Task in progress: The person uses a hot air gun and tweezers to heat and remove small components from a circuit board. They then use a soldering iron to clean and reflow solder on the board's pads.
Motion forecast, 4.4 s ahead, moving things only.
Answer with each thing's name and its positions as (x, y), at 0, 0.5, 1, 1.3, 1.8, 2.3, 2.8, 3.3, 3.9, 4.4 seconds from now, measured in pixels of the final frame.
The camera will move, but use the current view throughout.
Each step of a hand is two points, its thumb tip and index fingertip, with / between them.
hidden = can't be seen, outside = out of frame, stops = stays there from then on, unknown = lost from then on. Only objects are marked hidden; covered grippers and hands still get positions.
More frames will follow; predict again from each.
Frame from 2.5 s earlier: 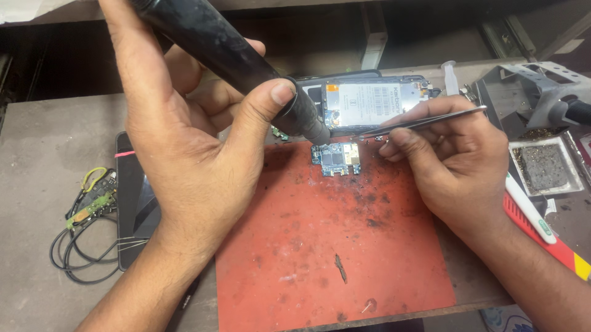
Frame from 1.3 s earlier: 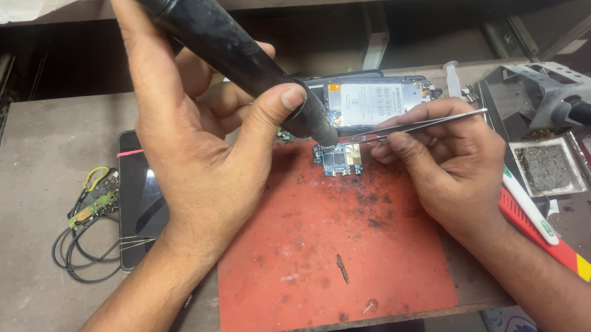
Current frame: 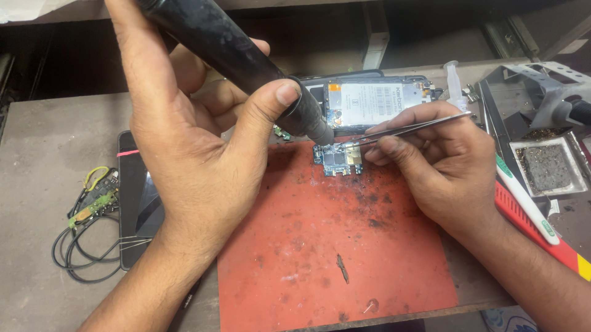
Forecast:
metal tweezers: (406, 129) (406, 129) (407, 129) (423, 124) (416, 125) (414, 125) (418, 125) (413, 127) (410, 130) (408, 129)
right hand: (390, 141)/(394, 124) (389, 141)/(394, 126) (389, 140)/(394, 124) (402, 132)/(411, 115) (397, 133)/(406, 118) (398, 133)/(408, 116) (397, 136)/(405, 116) (393, 137)/(399, 119) (390, 139)/(393, 124) (389, 139)/(391, 125)

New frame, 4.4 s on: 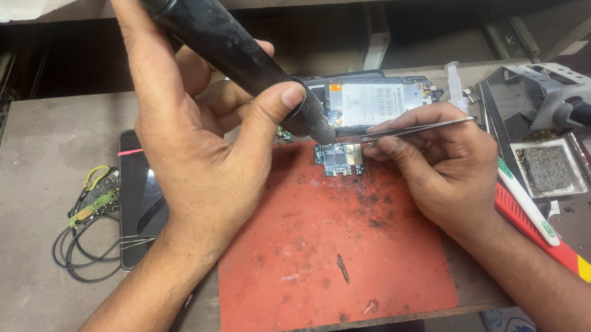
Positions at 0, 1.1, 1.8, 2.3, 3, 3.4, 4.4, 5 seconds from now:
metal tweezers: (409, 130) (405, 130) (428, 127) (421, 129) (427, 126) (413, 132) stops
right hand: (389, 140)/(392, 125) (389, 139)/(391, 125) (406, 133)/(412, 122) (402, 136)/(410, 122) (402, 135)/(413, 117) (397, 141)/(402, 125) stops

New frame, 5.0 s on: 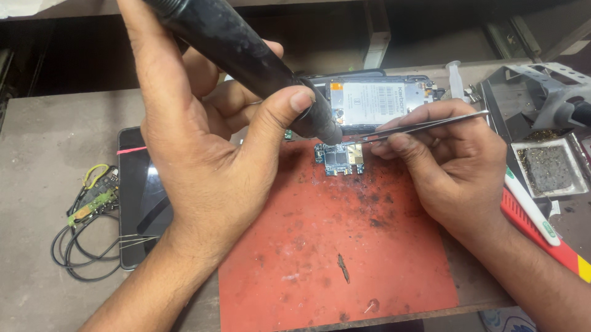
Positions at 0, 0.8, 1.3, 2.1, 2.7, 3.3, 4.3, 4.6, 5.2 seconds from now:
metal tweezers: (417, 127) (416, 128) (414, 129) (413, 129) (442, 120) (440, 125) (454, 127) (453, 125) (434, 121)
left hand: (297, 85)/outside (297, 84)/outside (292, 80)/outside stops
right hand: (399, 137)/(407, 120) (397, 138)/(403, 122) (397, 139)/(401, 123) (396, 139)/(399, 123) (416, 126)/(430, 108) (412, 129)/(419, 114) (426, 129)/(434, 122) (428, 125)/(439, 117) (410, 133)/(417, 115)

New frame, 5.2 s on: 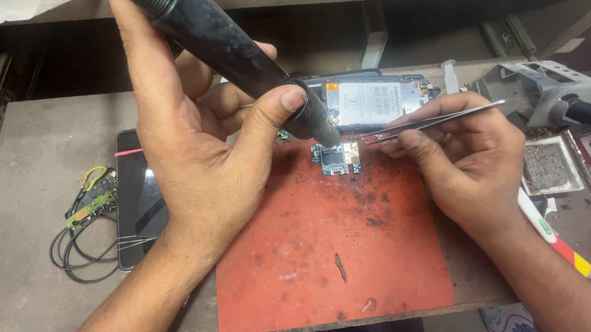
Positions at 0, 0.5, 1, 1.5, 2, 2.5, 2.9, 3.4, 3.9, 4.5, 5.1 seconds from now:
black hot air gun: (246, 65) (251, 65) (255, 67) (257, 66) (257, 67) (257, 66) (255, 66) (250, 64) (243, 62) (235, 59) (229, 58)
metal tweezers: (432, 122) (418, 131) (415, 131) (416, 127) (416, 129) (416, 127) (419, 126) (465, 118) (462, 122) (476, 117) (526, 104)
right hand: (408, 134)/(415, 116) (398, 140)/(404, 124) (398, 140)/(400, 125) (402, 138)/(413, 115) (400, 138)/(409, 119) (400, 138)/(409, 119) (403, 135)/(415, 115) (434, 122)/(459, 106) (433, 126)/(450, 116) (444, 121)/(464, 109) (471, 106)/(492, 96)

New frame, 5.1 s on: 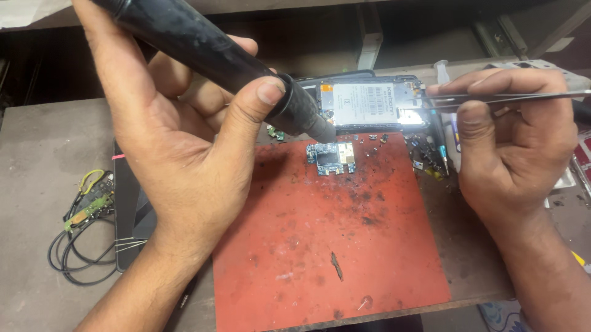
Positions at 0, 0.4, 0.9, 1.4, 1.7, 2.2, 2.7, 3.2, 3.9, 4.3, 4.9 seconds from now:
black hot air gun: (217, 57) (191, 51) (205, 50) (226, 54) (243, 62) (260, 57) (410, 16) (402, 21) (399, 17) (408, 25) (407, 21)
metal tweezers: (503, 98) (513, 97) (491, 87) (475, 101) (512, 133) stops
blue-grey soldering iron: (583, 113) (583, 113) (583, 113) (583, 113) (583, 113) (583, 113) outside outside outside outside outside
left hand: (264, 79)/(85, 1) (235, 76)/(37, 10) (254, 72)/outside (278, 71)/outside (293, 83)/(107, 7) (313, 74)/outside (486, 39)/outside (487, 31)/outside (493, 31)/outside (464, 54)/outside (471, 37)/outside
right hand: (461, 101)/(483, 91) (474, 102)/(481, 93) (456, 88)/(458, 74) (455, 117)/(476, 101) (463, 104)/(484, 100) (584, 146)/outside (588, 108)/outside outside outside outside outside

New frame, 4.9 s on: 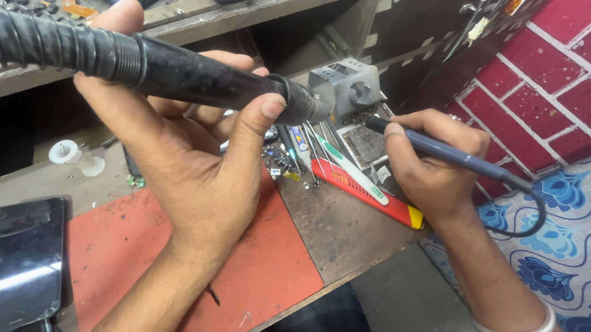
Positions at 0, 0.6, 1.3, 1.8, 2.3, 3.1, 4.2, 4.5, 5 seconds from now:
black hot air gun: (217, 83) (218, 84) (219, 85) (220, 88) (220, 92) (221, 90) (220, 91) (220, 91) (225, 94)
blue-grey soldering iron: (439, 149) (445, 141) (445, 137) (448, 137) (450, 137) (442, 138) (448, 139) (447, 138) (447, 146)
left hand: (269, 89)/(124, 26) (266, 102)/(133, 40) (266, 117)/(154, 59) (268, 110)/(138, 41) (271, 97)/(130, 34) (277, 96)/(129, 25) (266, 115)/(136, 54) (271, 108)/(130, 41) (281, 99)/(138, 35)
right hand: (395, 124)/(394, 121) (395, 118)/(390, 116) (398, 115)/(394, 106) (399, 122)/(392, 114) (412, 117)/(404, 118) (401, 122)/(392, 119) (403, 122)/(394, 122) (404, 124)/(397, 121) (403, 121)/(399, 125)

